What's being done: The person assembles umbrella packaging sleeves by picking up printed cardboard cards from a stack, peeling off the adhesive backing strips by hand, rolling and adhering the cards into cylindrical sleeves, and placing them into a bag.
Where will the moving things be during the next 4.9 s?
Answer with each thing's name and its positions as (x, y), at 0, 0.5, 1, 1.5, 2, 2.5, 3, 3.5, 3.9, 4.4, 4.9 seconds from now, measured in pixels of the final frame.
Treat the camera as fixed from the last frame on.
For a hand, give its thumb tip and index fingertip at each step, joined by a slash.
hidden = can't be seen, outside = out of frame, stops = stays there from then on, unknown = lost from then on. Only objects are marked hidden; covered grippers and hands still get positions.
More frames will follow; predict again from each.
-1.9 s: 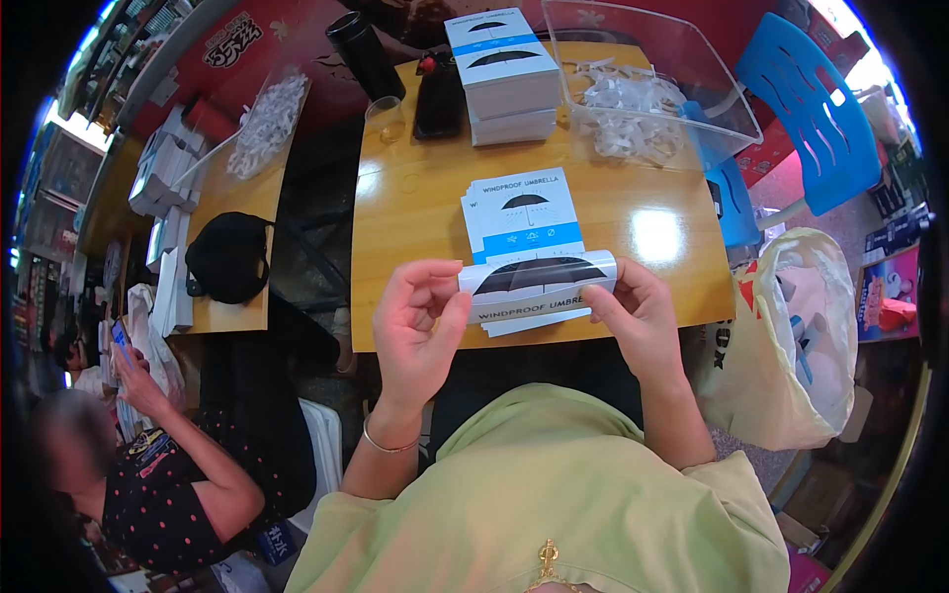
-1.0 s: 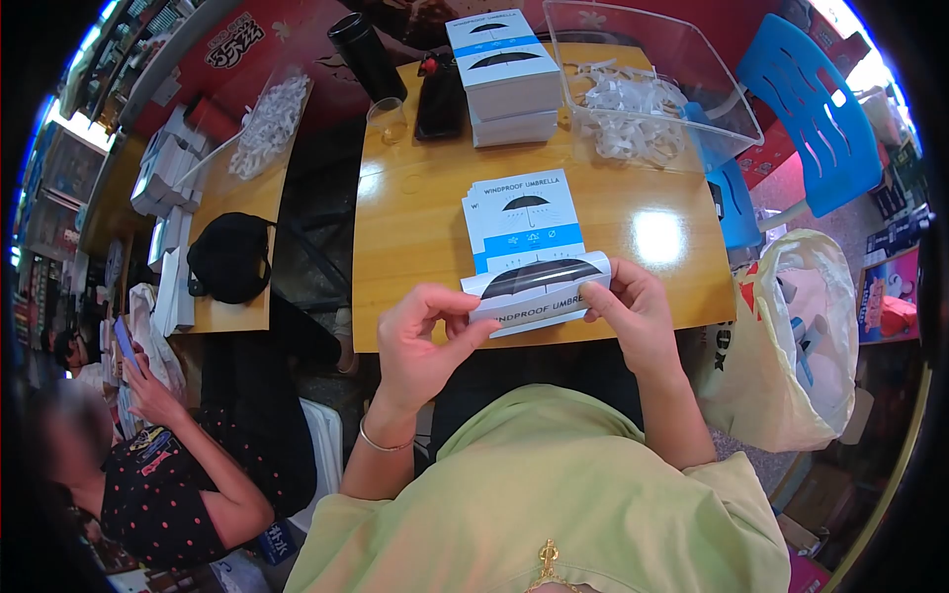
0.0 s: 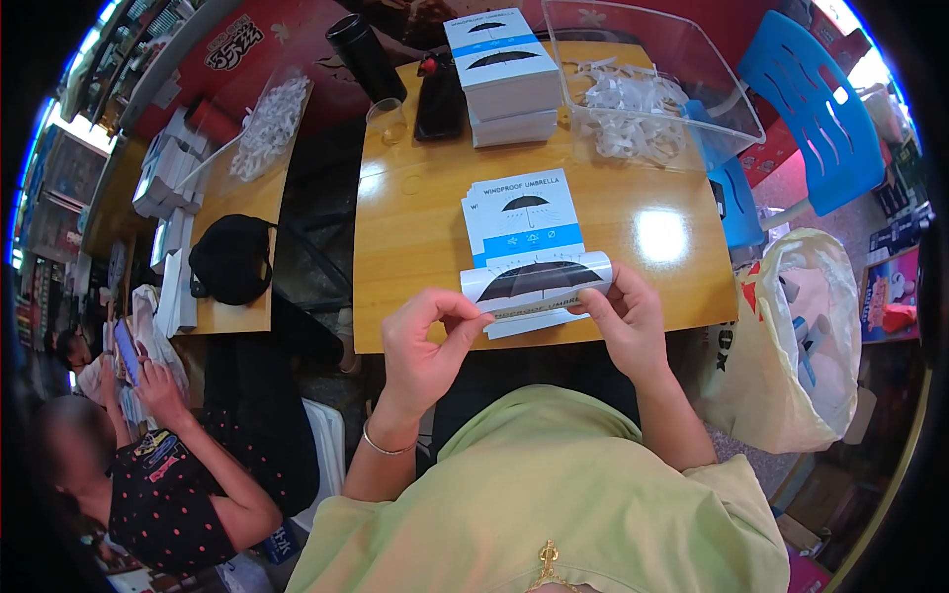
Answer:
printed umbrella sleeve card: (535, 285) (546, 280) (549, 283) (555, 281) (550, 286) (549, 291) (539, 293) (849, 270) hidden hidden hidden
printed umbrella sleeve card: (529, 237) (529, 237) (529, 237) (529, 237) (529, 237) (529, 237) (529, 237) (529, 237) (529, 237) (535, 253) (535, 268)
left hand: (482, 320)/(467, 314) (497, 311)/(470, 284) (499, 309)/(487, 299) (522, 322)/(509, 316) (513, 316)/(516, 293) (492, 316)/(502, 312) (482, 314)/(486, 324) (536, 334)/(532, 299) (537, 344)/(537, 297) (537, 334)/(539, 315) (531, 331)/(531, 305)
right hand: (579, 294)/(576, 277) (555, 294)/(580, 261) (556, 298)/(587, 266) (548, 301)/(604, 246) (567, 284)/(595, 266) (616, 261)/(609, 277) (606, 283)/(603, 293) (876, 309)/(880, 320) (784, 274)/(805, 266) (566, 354)/(566, 300) (580, 312)/(578, 304)

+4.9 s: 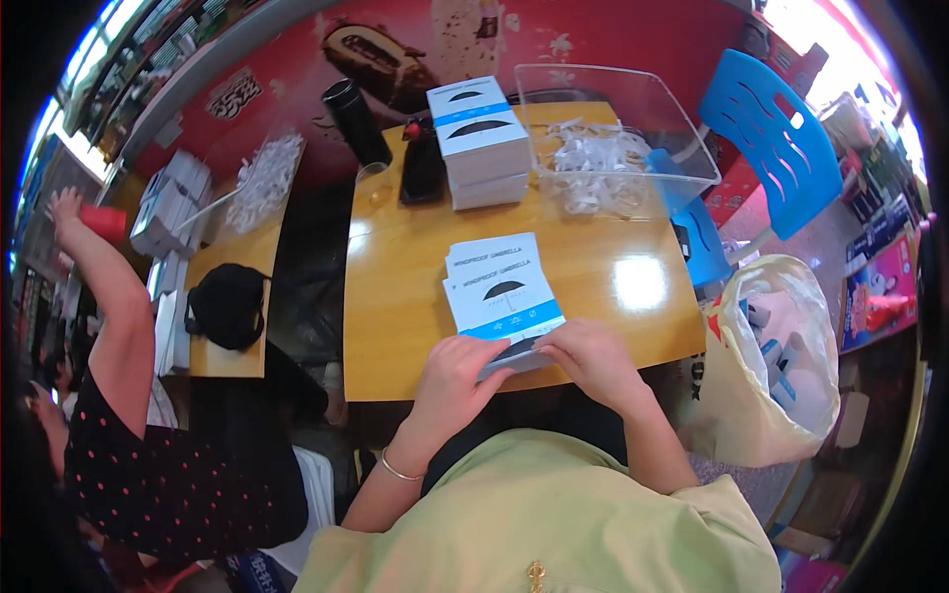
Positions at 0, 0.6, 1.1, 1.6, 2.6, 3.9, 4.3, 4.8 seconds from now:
printed umbrella sleeve card: (509, 319) (508, 318) (504, 318) (502, 292) (512, 279) (421, 295) (437, 306) (445, 306)
white adhesive backing strip: hidden hidden hidden (480, 390) hidden hidden (588, 50) hidden
left hand: (505, 372)/(503, 349) (503, 400)/(503, 360) (481, 359)/(482, 339) (475, 353)/(494, 347) (490, 354)/(501, 352) (412, 350)/(413, 329) (416, 363)/(432, 356) (422, 366)/(439, 356)
right hand: (548, 353)/(546, 346) (549, 366)/(542, 359) (602, 327)/(629, 300) (493, 408)/(482, 384) (509, 412)/(507, 396) (578, 64)/(569, 55) (576, 23)/(564, 15) (768, 297)/(722, 269)

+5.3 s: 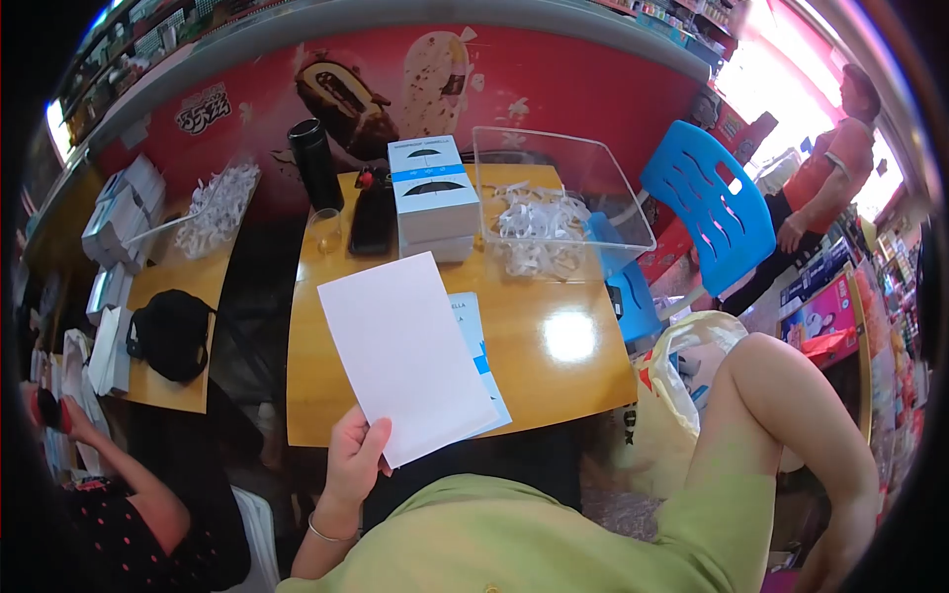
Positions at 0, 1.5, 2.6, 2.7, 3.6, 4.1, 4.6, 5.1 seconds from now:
printed umbrella sleeve card: (405, 356) (437, 401) (442, 405) (439, 395) (457, 385) (462, 385) stops
left hand: (383, 418)/(398, 407) (314, 380)/(397, 350) (418, 421)/(425, 371) (416, 420)/(423, 374) (379, 403)/(384, 381) (395, 410)/(398, 389) (405, 410)/(402, 395) (407, 406)/(404, 396)
right hand: outside (487, 445)/(477, 429) (473, 423)/(479, 395) (476, 412)/(490, 377) (490, 388)/(494, 369) stops

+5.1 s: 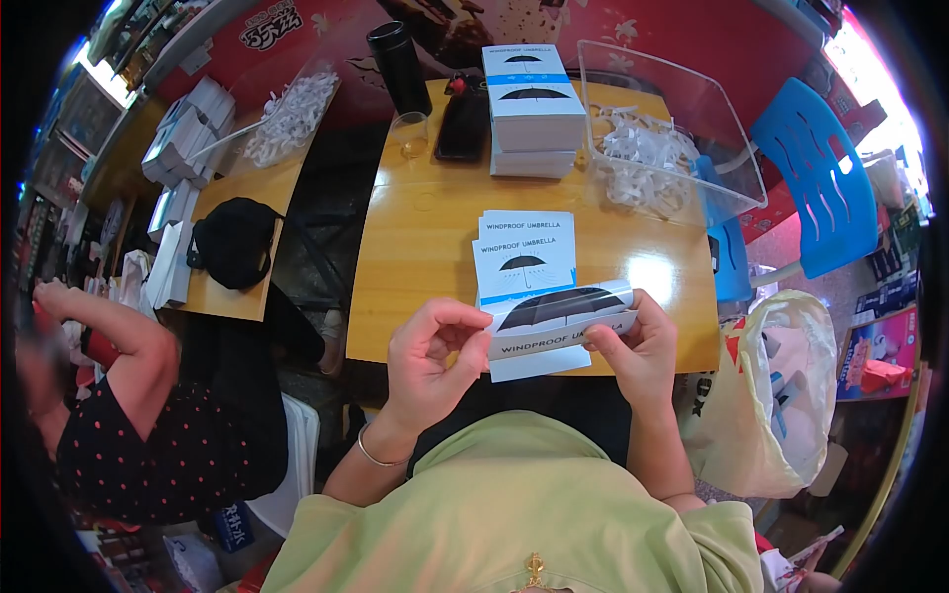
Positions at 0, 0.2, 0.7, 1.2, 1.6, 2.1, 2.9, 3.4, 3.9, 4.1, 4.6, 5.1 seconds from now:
printed umbrella sleeve card: (558, 317) (556, 317) (554, 318) (551, 316) (553, 315) (547, 310) (550, 306) (570, 297) (576, 302) (581, 302) (574, 305) (573, 307)
left hand: (483, 336)/(482, 324) (484, 336)/(484, 321) (477, 331)/(474, 317) (479, 329)/(473, 314) (479, 329)/(475, 315) (479, 335)/(476, 327) (490, 338)/(487, 329) (522, 342)/(516, 336) (531, 357)/(519, 348) (537, 356)/(525, 348) (523, 347)/(513, 340) (533, 354)/(526, 341)
right hand: (585, 330)/(596, 302) (595, 322)/(595, 304) (598, 322)/(595, 307) (595, 319)/(593, 303) (591, 320)/(593, 305) (589, 317)/(592, 302) (569, 321)/(623, 260) (549, 334)/(651, 249) (556, 340)/(653, 252) (556, 345)/(660, 253) (606, 304)/(647, 261) (560, 342)/(637, 257)

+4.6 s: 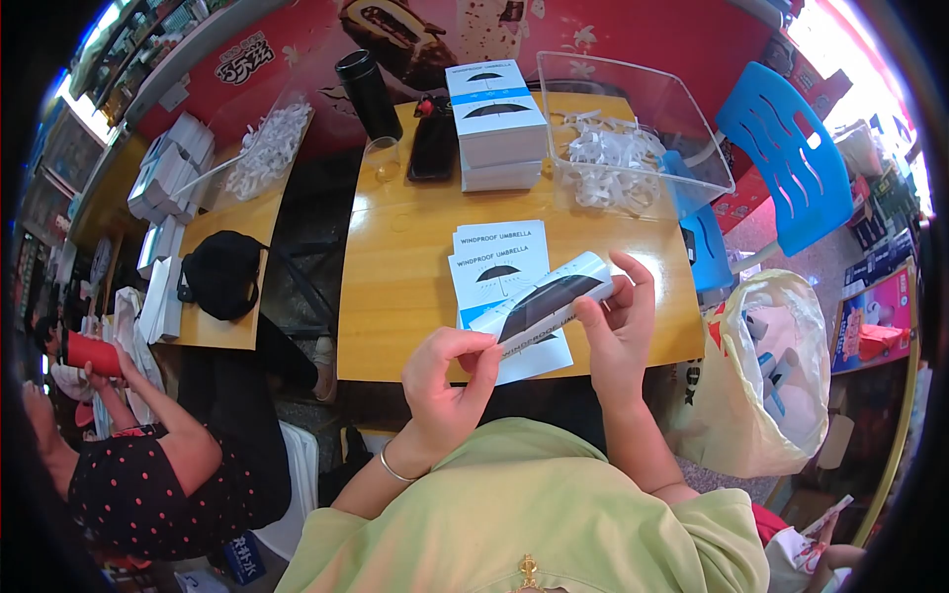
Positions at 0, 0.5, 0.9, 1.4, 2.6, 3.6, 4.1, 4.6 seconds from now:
printed umbrella sleeve card: (541, 304) (541, 306) (544, 303) (537, 296) (539, 321) (816, 320) hidden hidden
printed umbrella sleeve card: (497, 295) (497, 295) (497, 295) (497, 295) (497, 295) (497, 295) (511, 307) (505, 324)
left hand: (496, 347)/(485, 341) (507, 354)/(498, 341) (516, 352)/(502, 333) (493, 337)/(490, 321) (484, 351)/(478, 328) (513, 394)/(512, 335) (509, 385)/(509, 348) (425, 332)/(445, 319)
right hand: (572, 300)/(610, 256) (532, 340)/(600, 253) (544, 321)/(600, 261) (571, 303)/(595, 279) (595, 323)/(595, 324) (833, 330)/(843, 329) (683, 310)/(696, 283) (575, 333)/(589, 295)

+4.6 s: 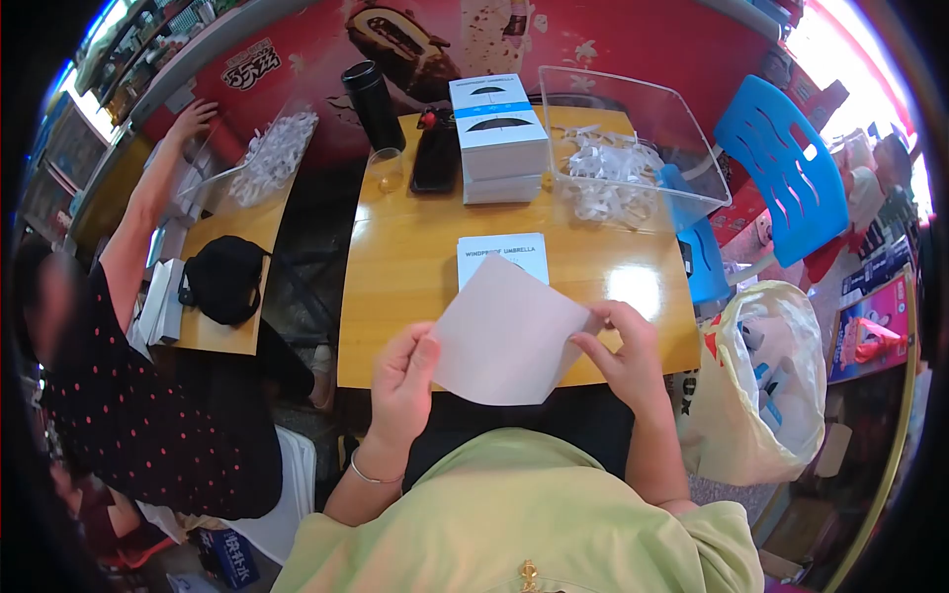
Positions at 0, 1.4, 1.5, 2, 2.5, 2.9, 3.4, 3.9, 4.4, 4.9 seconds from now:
printed umbrella sleeve card: (506, 332) (524, 275) (524, 276) (525, 273) (520, 274) (526, 275) (510, 270) (421, 250) (447, 269) (510, 339)
white adhesive backing strip: hidden hidden hidden hidden (483, 383) (490, 373) (490, 354) (631, 193) hidden hidden
left hand: (428, 339)/(447, 327) (483, 345)/(497, 372) (484, 345)/(495, 374) (483, 349)/(499, 373) (482, 348)/(497, 372) (483, 342)/(499, 359) (469, 332)/(487, 343) (395, 317)/(411, 302) (415, 335)/(426, 306) (390, 318)/(466, 296)
right hand: (574, 343)/(587, 305) (495, 389)/(496, 378) (493, 390)/(495, 380) (494, 390)/(496, 377) (497, 388)/(489, 365) (507, 381)/(487, 357) (509, 368)/(494, 362) (648, 175)/(642, 176) (620, 210)/(606, 160) (556, 373)/(548, 364)

